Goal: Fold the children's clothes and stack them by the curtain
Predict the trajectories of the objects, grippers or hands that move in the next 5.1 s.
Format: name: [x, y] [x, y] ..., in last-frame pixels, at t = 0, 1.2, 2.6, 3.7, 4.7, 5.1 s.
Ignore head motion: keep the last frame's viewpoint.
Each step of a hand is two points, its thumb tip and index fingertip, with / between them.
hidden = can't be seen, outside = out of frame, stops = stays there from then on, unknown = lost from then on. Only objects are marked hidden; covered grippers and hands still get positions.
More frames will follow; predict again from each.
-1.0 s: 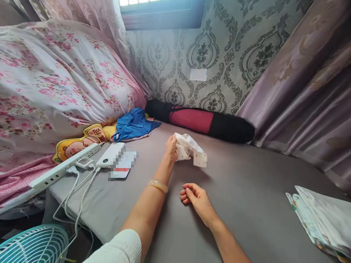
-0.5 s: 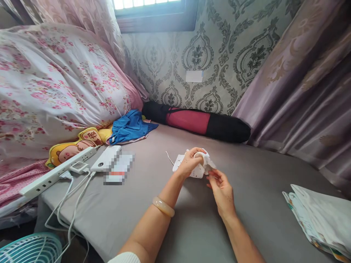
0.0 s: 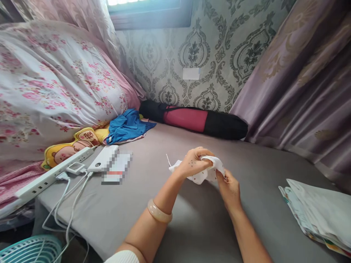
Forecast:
white patterned baby shirt: [204, 170] [205, 177] [223, 176] [228, 160] [224, 153] [218, 183]
left hand: [209, 163]/[214, 162] [207, 166]/[212, 164] [210, 170]/[207, 173] [200, 128]/[197, 128] [197, 122]/[199, 123] [183, 136]/[183, 133]

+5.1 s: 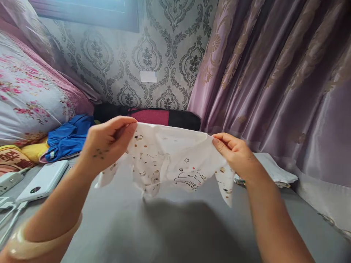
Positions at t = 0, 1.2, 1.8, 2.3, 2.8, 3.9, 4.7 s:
white patterned baby shirt: [170, 159] [167, 189] [168, 171] stops
left hand: [137, 128]/[138, 128] [157, 158]/[157, 160] [159, 145]/[158, 147] [151, 146]/[146, 153] [132, 157]/[126, 161] [124, 153]/[123, 149] [145, 185]/[145, 179]
right hand: [211, 140]/[206, 140] [181, 160]/[179, 162] [180, 149]/[179, 150] [187, 150]/[188, 155] [198, 171]/[199, 171] [215, 165]/[211, 160] [190, 190]/[189, 181]

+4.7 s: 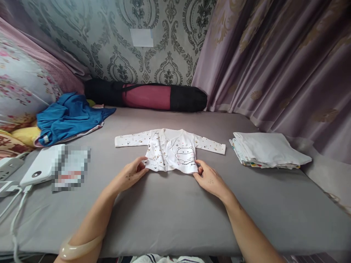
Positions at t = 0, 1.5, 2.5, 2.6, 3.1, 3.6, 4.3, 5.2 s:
left hand: [148, 169]/[148, 162] [147, 161]/[152, 160] [160, 162]/[160, 167] [161, 161]/[161, 167] [171, 160]/[174, 163] [162, 152]/[164, 152] [164, 159]/[166, 152] [149, 154]/[148, 155]
right hand: [195, 173]/[194, 163] [195, 169]/[192, 170] [174, 153]/[173, 154] [173, 150]/[173, 151] [171, 150]/[169, 151] [165, 159]/[161, 160] [181, 163]/[190, 152] [170, 140]/[170, 137]

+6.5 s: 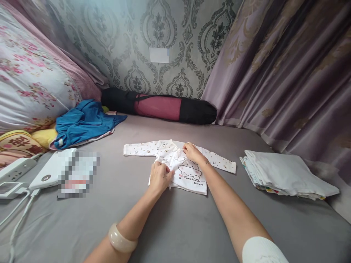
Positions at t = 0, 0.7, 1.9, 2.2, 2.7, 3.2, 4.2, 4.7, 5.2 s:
left hand: [171, 172]/[168, 174] [167, 175]/[167, 174] [180, 174]/[178, 162] [181, 174]/[178, 162] [180, 172]/[175, 159] [179, 172]/[174, 160] [169, 171]/[175, 163] [173, 171]/[174, 163] [186, 180]/[187, 172]
right hand: [184, 150]/[182, 151] [177, 176]/[181, 164] [192, 143]/[190, 144] [185, 140]/[183, 142] [170, 143]/[170, 141] [171, 139]/[170, 139] [189, 153]/[194, 148] [186, 168]/[189, 159] [198, 174]/[194, 177]

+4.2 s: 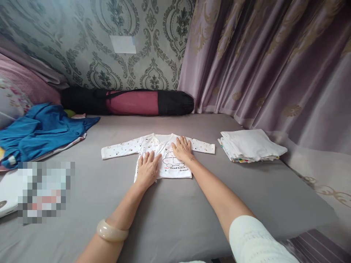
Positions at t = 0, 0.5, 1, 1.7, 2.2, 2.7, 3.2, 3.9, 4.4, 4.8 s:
left hand: [155, 164]/[160, 155] [158, 163]/[160, 156] [171, 168]/[172, 161] [174, 165]/[174, 164] [174, 156]/[172, 159] [183, 147]/[182, 144] [186, 146]/[184, 141] [190, 151]/[185, 138] [176, 142]/[175, 139] [158, 145]/[159, 146]
right hand: [172, 144]/[177, 138] [171, 158]/[174, 149] [182, 160]/[179, 164] [208, 149]/[211, 147] [208, 147]/[211, 147] [204, 137]/[206, 136] [206, 137]/[205, 135] [204, 135]/[203, 131] [191, 133]/[191, 132] [175, 134]/[176, 137]

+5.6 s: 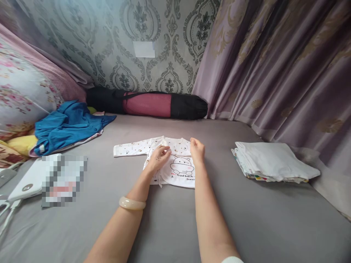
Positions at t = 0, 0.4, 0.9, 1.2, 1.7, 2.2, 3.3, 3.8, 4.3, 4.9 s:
left hand: [171, 151]/[172, 149] [168, 153]/[170, 146] [168, 154]/[169, 147] [168, 155]/[170, 149] [160, 146]/[161, 143] [127, 144]/[125, 143] [123, 141]/[118, 140] [121, 136]/[118, 138] [130, 133]/[129, 135] [144, 136]/[143, 139]

